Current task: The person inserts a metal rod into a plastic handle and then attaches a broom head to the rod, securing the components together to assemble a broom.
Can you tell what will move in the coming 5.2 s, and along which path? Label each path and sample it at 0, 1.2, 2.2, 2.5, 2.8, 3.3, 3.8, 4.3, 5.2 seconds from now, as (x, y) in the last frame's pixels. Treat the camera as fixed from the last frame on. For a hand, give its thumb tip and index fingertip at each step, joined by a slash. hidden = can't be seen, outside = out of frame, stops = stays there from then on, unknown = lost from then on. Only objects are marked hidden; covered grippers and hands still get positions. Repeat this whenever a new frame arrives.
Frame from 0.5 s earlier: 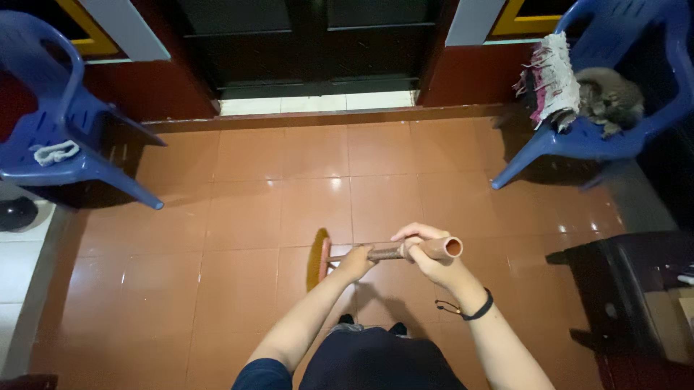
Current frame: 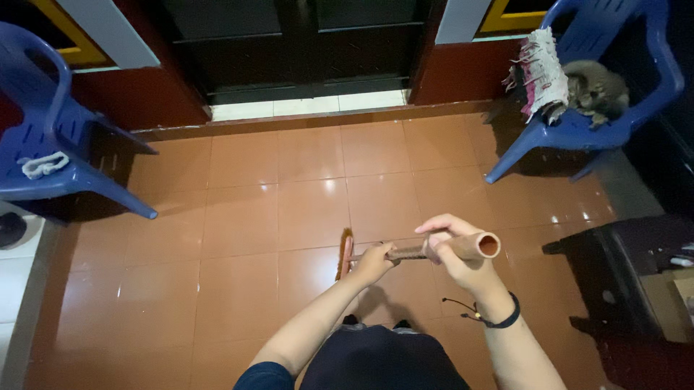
broom with long handle and yellow bristles: (403, 252) (353, 251) (416, 247) (389, 243) (365, 243) (381, 244) (437, 242) (472, 242) (423, 247)
left hand: (398, 262)/(396, 255) (343, 257)/(339, 256) (407, 253)/(404, 243) (373, 250)/(370, 237) (351, 250)/(344, 243) (372, 249)/(364, 242) (435, 245)/(425, 237) (457, 247)/(452, 234) (404, 250)/(399, 243)
right hand: (435, 242)/(422, 234) (382, 243)/(372, 242) (444, 237)/(434, 231) (433, 229)/(424, 227) (403, 232)/(399, 238) (411, 234)/(410, 239) (466, 227)/(459, 230) (518, 228)/(511, 222) (467, 239)/(458, 233)

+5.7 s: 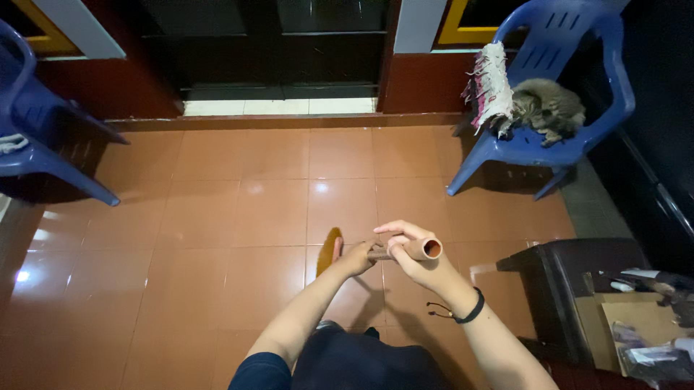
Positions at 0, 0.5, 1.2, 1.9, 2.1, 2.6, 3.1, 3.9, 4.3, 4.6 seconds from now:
broom with long handle and yellow bristles: (377, 255) (392, 252) (311, 253) (339, 253) (343, 256) (334, 253) (298, 254) (334, 244) (363, 235) (376, 227)
left hand: (376, 261)/(383, 247) (394, 259)/(390, 249) (304, 260)/(303, 253) (346, 257)/(346, 253) (357, 262)/(362, 257) (335, 258)/(333, 249) (294, 260)/(291, 252) (339, 253)/(334, 245) (355, 247)/(345, 226) (333, 228)/(320, 211)
right hand: (391, 245)/(378, 233) (413, 244)/(406, 227) (341, 243)/(333, 237) (341, 249)/(332, 244) (340, 249)/(331, 245) (356, 239)/(348, 233) (324, 240)/(315, 237) (340, 229)/(330, 221) (374, 203)/(363, 197) (383, 180)/(374, 173)

